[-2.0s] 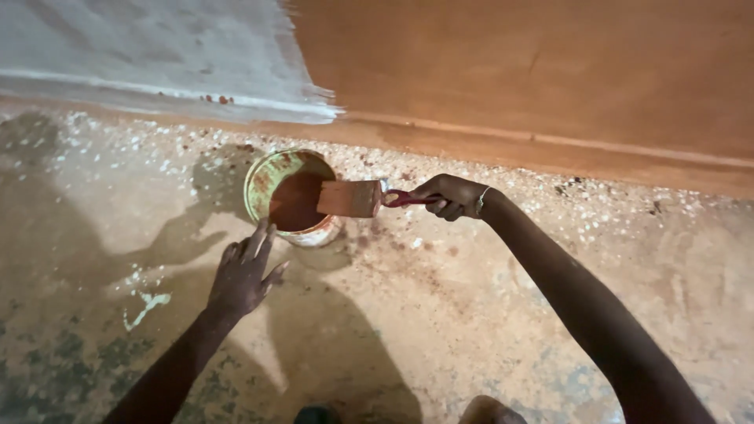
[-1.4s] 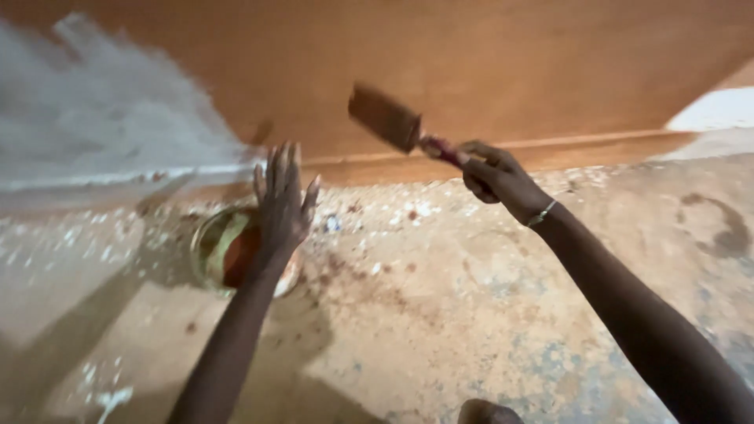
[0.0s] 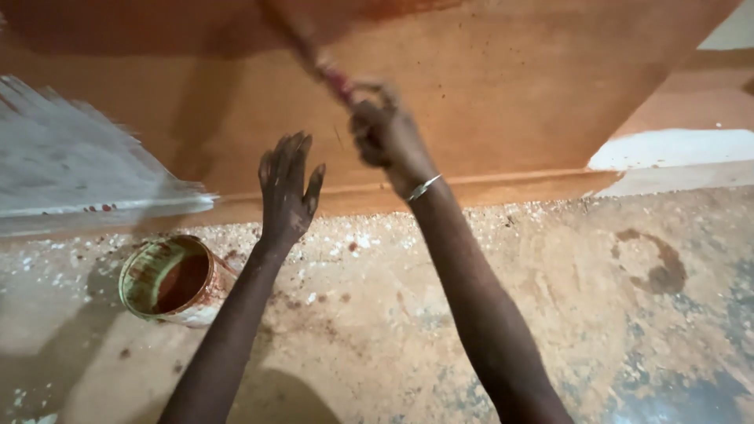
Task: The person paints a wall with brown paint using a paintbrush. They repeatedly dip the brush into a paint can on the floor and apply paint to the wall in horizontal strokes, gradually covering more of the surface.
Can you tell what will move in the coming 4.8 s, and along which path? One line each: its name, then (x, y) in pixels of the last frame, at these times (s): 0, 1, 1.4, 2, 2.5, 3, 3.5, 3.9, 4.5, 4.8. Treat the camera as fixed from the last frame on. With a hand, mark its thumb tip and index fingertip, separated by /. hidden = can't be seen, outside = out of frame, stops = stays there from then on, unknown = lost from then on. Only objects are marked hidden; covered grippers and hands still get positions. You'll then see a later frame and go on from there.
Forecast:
red-handled paintbrush: (318, 65) (514, 63) (312, 77) (411, 67) (541, 51) (347, 83) (407, 67) (486, 47) (369, 64) (507, 50)
left hand: (326, 169)/(311, 137) (357, 131)/(341, 99) (339, 137)/(325, 105) (359, 139)/(346, 107) (351, 149)/(340, 118) (345, 155)/(333, 126) (353, 149)/(341, 119) (355, 151)/(344, 122) (358, 154)/(348, 125) (356, 149)/(344, 119)
right hand: (371, 99)/(362, 91) (494, 86)/(505, 89) (353, 121)/(354, 104) (438, 91)/(420, 105) (529, 84)/(537, 82) (362, 128)/(367, 119) (413, 110)/(424, 99) (471, 91)/(483, 82) (399, 100)/(402, 98) (485, 82)/(502, 81)

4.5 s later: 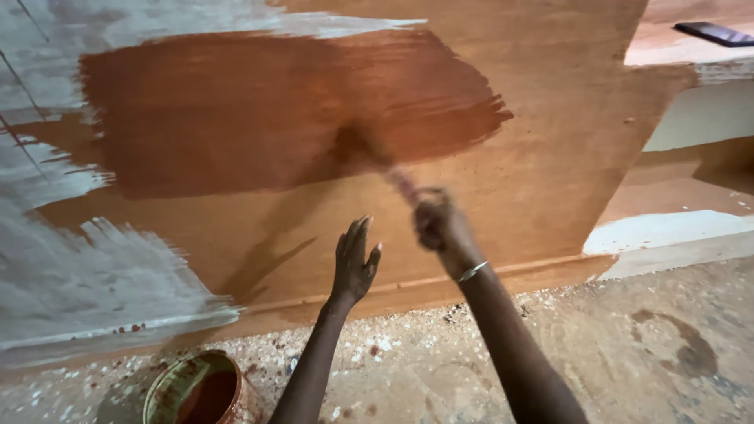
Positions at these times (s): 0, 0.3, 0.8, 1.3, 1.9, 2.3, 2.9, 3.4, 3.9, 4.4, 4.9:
red-handled paintbrush: (392, 172) (508, 156) (455, 147) (365, 167) (401, 175) (519, 169) (444, 170) (376, 196) (462, 154) (471, 142) (347, 152)
left hand: (379, 246)/(369, 220) (377, 242)/(365, 215) (376, 245)/(365, 218) (380, 248)/(369, 221) (389, 249)/(377, 221) (380, 247)/(369, 219) (387, 246)/(377, 219) (384, 246)/(372, 218) (370, 238)/(357, 212) (352, 225)/(337, 198) (360, 235)/(347, 206)
right hand: (421, 200)/(423, 198) (494, 181)/(506, 179) (464, 175)/(466, 172) (406, 198)/(405, 186) (417, 211)/(419, 203) (504, 199)/(512, 199) (463, 198)/(465, 199) (407, 224)/(408, 216) (462, 182)/(471, 182) (464, 176)/(472, 180) (387, 181)/(387, 176)

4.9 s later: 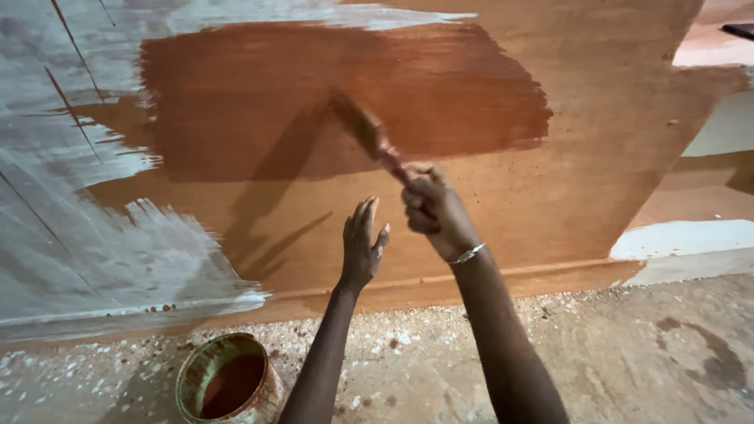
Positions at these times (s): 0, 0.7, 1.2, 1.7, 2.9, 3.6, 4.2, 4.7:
red-handled paintbrush: (381, 146) (340, 193) (395, 184) (516, 189) (382, 225) (406, 216) (450, 190) (546, 189)
left hand: (386, 229)/(374, 200) (382, 236)/(369, 210) (385, 248)/(374, 224) (383, 250)/(374, 225) (414, 256)/(410, 236) (419, 252)/(411, 228) (417, 255)/(412, 230) (412, 253)/(405, 229)
right hand: (419, 176)/(418, 171) (372, 220)/(369, 208) (398, 220)/(405, 207) (486, 200)/(503, 197) (418, 249)/(409, 230) (447, 237)/(436, 217) (460, 224)/(469, 210) (524, 201)/(543, 200)

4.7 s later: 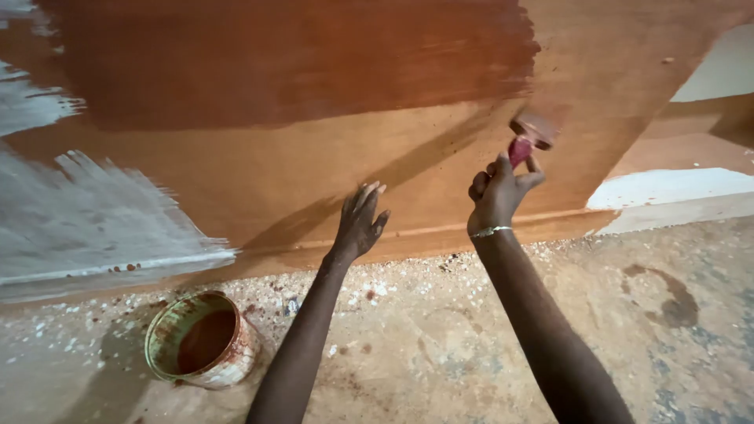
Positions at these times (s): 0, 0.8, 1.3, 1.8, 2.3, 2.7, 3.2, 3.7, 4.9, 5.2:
red-handled paintbrush: (525, 141) (544, 113) (425, 76) (244, 122) (365, 114) (374, 128) (442, 119) (543, 104) (334, 82) (538, 105)
left hand: (387, 211)/(380, 186) (373, 208)/(366, 180) (355, 201)/(345, 173) (347, 206)/(340, 180) (344, 207)/(335, 184) (347, 214)/(339, 190) (367, 210)/(360, 184) (395, 205)/(388, 177) (361, 188)/(348, 157) (308, 189)/(290, 157)
right hand: (501, 154)/(522, 153) (529, 129)/(519, 139) (433, 118)/(432, 122) (299, 148)/(290, 138) (356, 155)/(363, 149) (391, 157)/(388, 159) (441, 147)/(445, 146) (542, 135)/(543, 139) (388, 124)/(374, 119) (517, 122)/(525, 126)

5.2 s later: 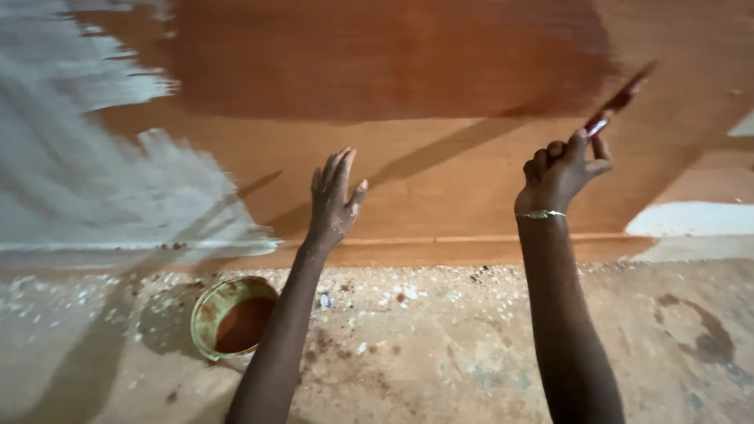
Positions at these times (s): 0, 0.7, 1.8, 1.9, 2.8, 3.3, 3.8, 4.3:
red-handled paintbrush: (606, 115) (501, 135) (277, 293) (292, 291) (290, 286) (342, 281) (319, 281) (345, 271)
left hand: (363, 184)/(350, 151) (307, 173)/(287, 147) (262, 355)/(246, 332) (262, 356)/(246, 333) (274, 349)/(255, 331) stops
right hand: (583, 131)/(589, 135) (477, 155)/(487, 155) (276, 294)/(284, 282) (293, 291)/(305, 281) (292, 286)/(306, 278) (372, 280)/(362, 265) (355, 268)/(359, 268) (382, 255)/(372, 254)

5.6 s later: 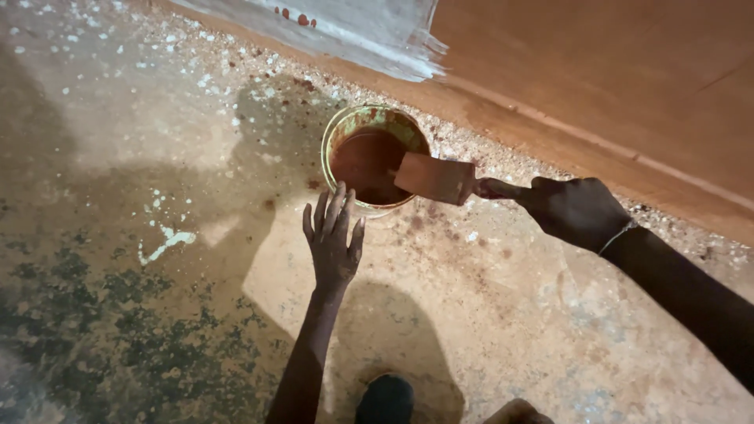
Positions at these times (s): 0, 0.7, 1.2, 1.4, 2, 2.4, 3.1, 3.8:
red-handled paintbrush: (471, 185) (451, 180) (474, 177) (473, 178) (507, 169) (450, 173) (583, 168) (728, 58)
left hand: (362, 219)/(350, 191) (363, 220)/(351, 191) (364, 220)/(351, 191) (362, 219)/(351, 191) (361, 222)/(348, 193) (358, 220)/(345, 190) (376, 205)/(365, 172) (550, 79)/(543, 59)
right hand: (529, 198)/(484, 181) (498, 181)/(492, 185) (511, 177)/(518, 192) (512, 172)/(518, 190) (540, 171)/(545, 174) (506, 183)/(473, 167) (623, 204)/(624, 179) (730, 109)/(684, 125)

